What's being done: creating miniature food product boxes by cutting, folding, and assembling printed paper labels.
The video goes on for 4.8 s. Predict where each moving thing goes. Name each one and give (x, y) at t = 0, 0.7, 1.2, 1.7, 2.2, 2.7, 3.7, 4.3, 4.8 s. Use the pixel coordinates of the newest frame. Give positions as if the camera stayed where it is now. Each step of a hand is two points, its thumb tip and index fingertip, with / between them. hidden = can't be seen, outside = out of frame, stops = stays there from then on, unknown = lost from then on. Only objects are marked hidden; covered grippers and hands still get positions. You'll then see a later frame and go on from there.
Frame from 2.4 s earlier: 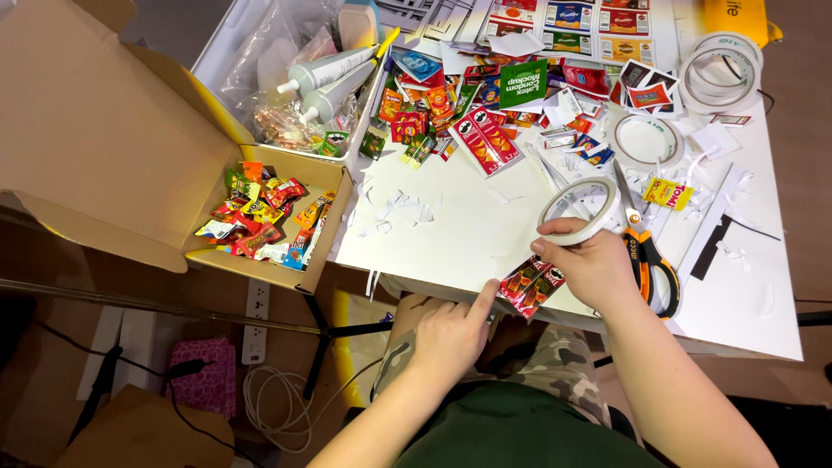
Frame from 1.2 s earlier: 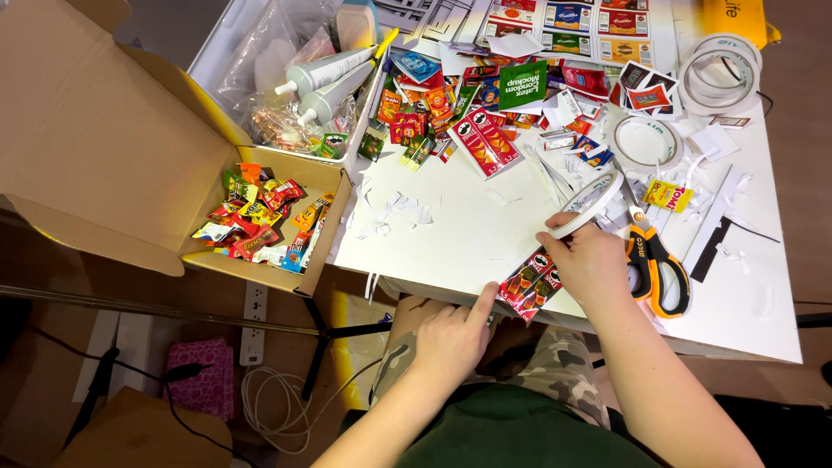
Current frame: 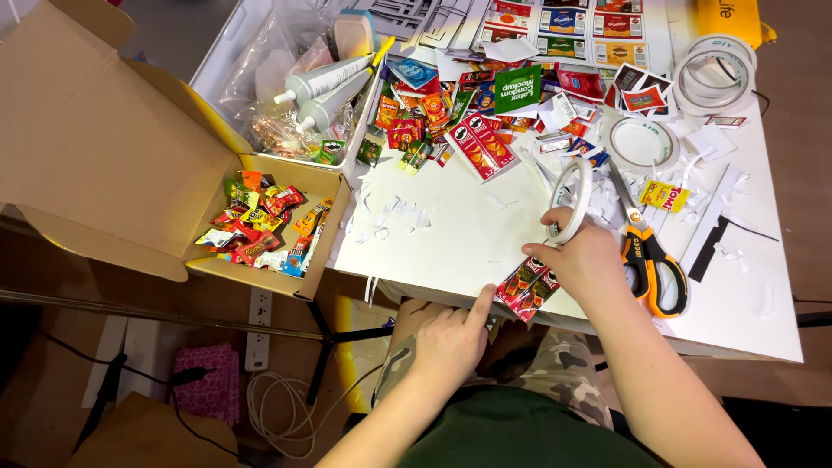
white tape roll: (569, 202) (592, 216) (590, 232) (552, 243) stops
dark red Pringles label with white back: (528, 287) (535, 285) (493, 282) (473, 280) (472, 276) (462, 269) (452, 265) stops
orange and black scissors: (641, 235) (641, 235) (641, 235) (637, 237) (644, 236) (582, 304) (543, 331) (521, 329) (519, 327)
left hand: (475, 325)/(489, 287) (501, 306)/(504, 290) (469, 298)/(473, 311) (454, 297)/(458, 302) (464, 302)/(443, 279) (452, 293)/(432, 274) (444, 290)/(422, 278) stops
right hand: (527, 249)/(544, 226) (546, 243)/(553, 231) (529, 252)/(565, 265) (634, 264)/(650, 253) (650, 276)/(663, 252) (597, 355)/(586, 304) (569, 365)/(552, 366) (553, 361)/(514, 340) (550, 358)/(532, 361)

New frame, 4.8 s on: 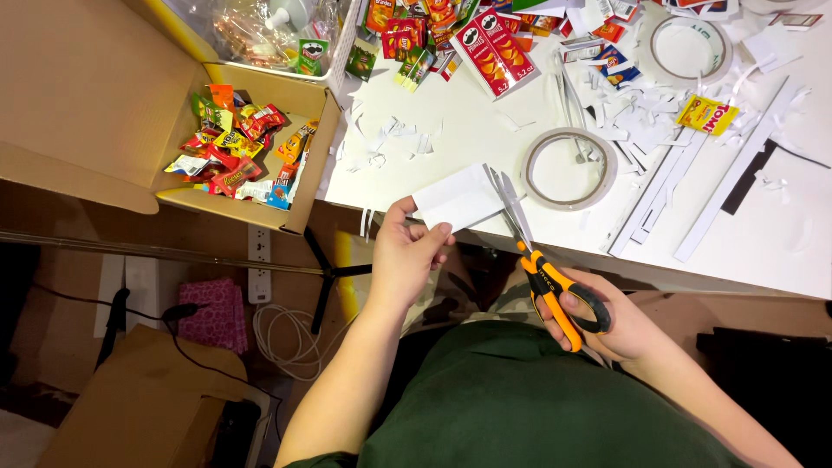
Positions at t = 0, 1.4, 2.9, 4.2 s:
dark red Pringles label with white back: (459, 200) (460, 202) (434, 203) (462, 203)
orange and black scissors: (532, 261) (532, 261) (555, 275) (506, 284)
left hand: (446, 228)/(428, 207) (450, 231)/(432, 208) (441, 234)/(427, 220) (479, 224)/(463, 224)
right hand: (563, 293)/(542, 297) (558, 296)/(538, 296) (565, 319)/(539, 286) (504, 326)/(491, 287)

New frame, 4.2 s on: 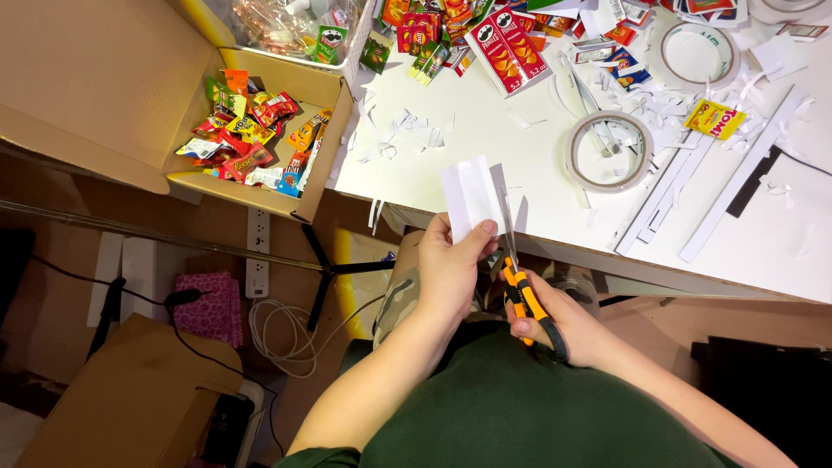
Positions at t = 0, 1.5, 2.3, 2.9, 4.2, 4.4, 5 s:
dark red Pringles label with white back: (473, 199) (474, 199) (478, 201) (467, 218) (472, 222) (456, 208) (459, 210)
orange and black scissors: (516, 279) (521, 277) (525, 280) (527, 287) (554, 244) (528, 282) (517, 288)
left hand: (490, 220)/(473, 220) (494, 220)/(478, 220) (498, 220)/(482, 221) (473, 211)/(461, 213) (486, 223)/(474, 222) (469, 206)/(465, 211) (479, 209)/(470, 215)
right hand: (512, 322)/(498, 284) (508, 321)/(507, 277) (515, 331)/(506, 288) (536, 345)/(507, 282) (533, 298)/(523, 247) (523, 341)/(512, 306) (517, 339)/(506, 309)

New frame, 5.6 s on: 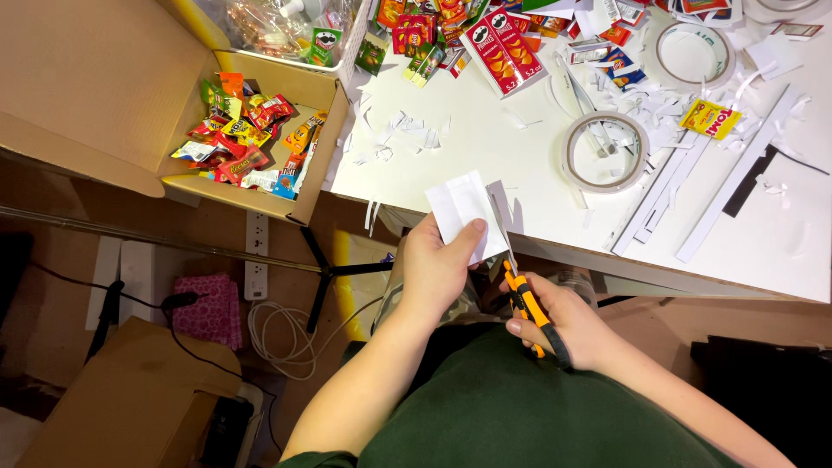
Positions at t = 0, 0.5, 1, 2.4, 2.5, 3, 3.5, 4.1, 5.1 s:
dark red Pringles label with white back: (467, 218) (469, 221) (473, 224) (466, 223) (467, 222) (464, 224) (465, 226) (465, 227) (475, 240)
left hand: (477, 221)/(471, 228) (481, 225)/(474, 230) (485, 226)/(479, 235) (476, 228)/(471, 236) (477, 229)/(473, 237) (477, 228)/(473, 236) (475, 230)/(472, 237) (474, 231)/(471, 237) (483, 246)/(477, 252)
right hand: (510, 327)/(502, 295) (506, 328)/(500, 293) (506, 331)/(506, 305) (504, 322)/(498, 288) (504, 318)/(499, 286) (504, 321)/(499, 289) (500, 322)/(496, 291) (501, 319)/(497, 289) (497, 314)/(496, 293)

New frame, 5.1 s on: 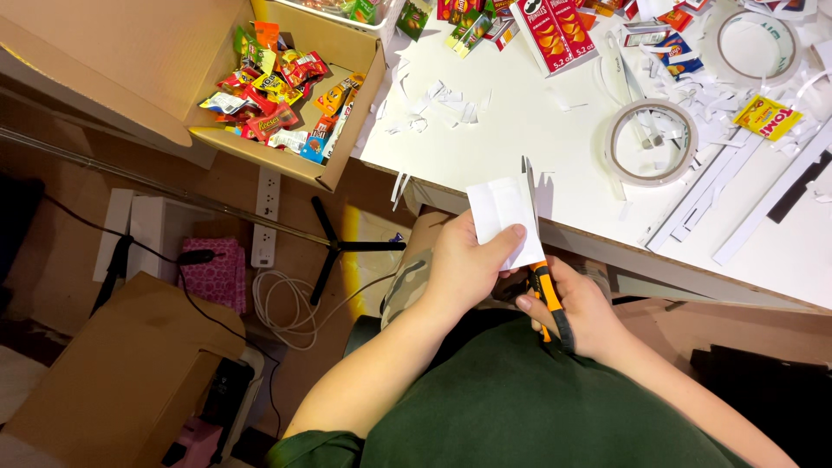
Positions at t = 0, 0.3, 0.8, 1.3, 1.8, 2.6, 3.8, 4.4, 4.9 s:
dark red Pringles label with white back: (506, 222) (504, 223) (477, 220) (465, 210) (459, 221) (464, 260) (464, 201) (464, 195) (480, 214)
orange and black scissors: (541, 269) (541, 269) (645, 181) (687, 155) stops
left hand: (514, 229)/(506, 236) (513, 229)/(507, 236) (487, 224)/(489, 228) (472, 228)/(477, 224) (470, 237)/(469, 238) (458, 219)/(455, 212) (406, 196)/(437, 190) (456, 220)/(425, 171) (464, 218)/(456, 199)
right hand: (519, 301)/(519, 280) (521, 302)/(520, 273) (645, 236)/(658, 182) (660, 187)/(691, 165) (495, 232)/(492, 207) (466, 220)/(466, 235) (506, 199)/(493, 203) (476, 219)/(476, 206) (510, 193)/(506, 185)

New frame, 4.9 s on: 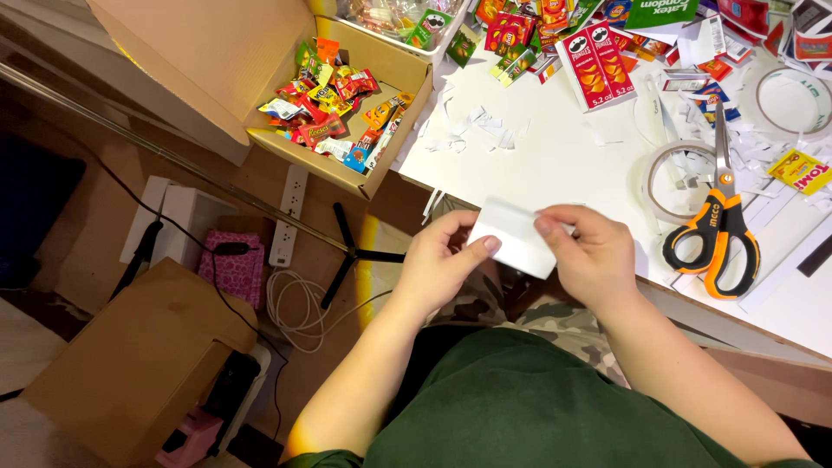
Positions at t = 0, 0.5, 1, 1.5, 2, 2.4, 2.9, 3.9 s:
dark red Pringles label with white back: (515, 238) (522, 191) (519, 179) stops
long paper strip, white on one side and black on the other: (793, 254) (793, 254) (793, 254) (793, 254) (793, 254) (793, 254) outside (786, 152)
left hand: (497, 240)/(489, 221) (518, 246)/(520, 220) (512, 233)/(514, 207) (551, 252)/(564, 224) (652, 261)/(679, 232) (659, 264)/(678, 244) (660, 265)/(675, 244) (620, 247)/(631, 230)
right hand: (543, 221)/(541, 212) (540, 222)/(546, 187) (558, 225)/(565, 206) (704, 220)/(695, 208) (751, 244)/(745, 231) (762, 250)/(776, 241) (784, 269)/(784, 237) (656, 243)/(642, 235)

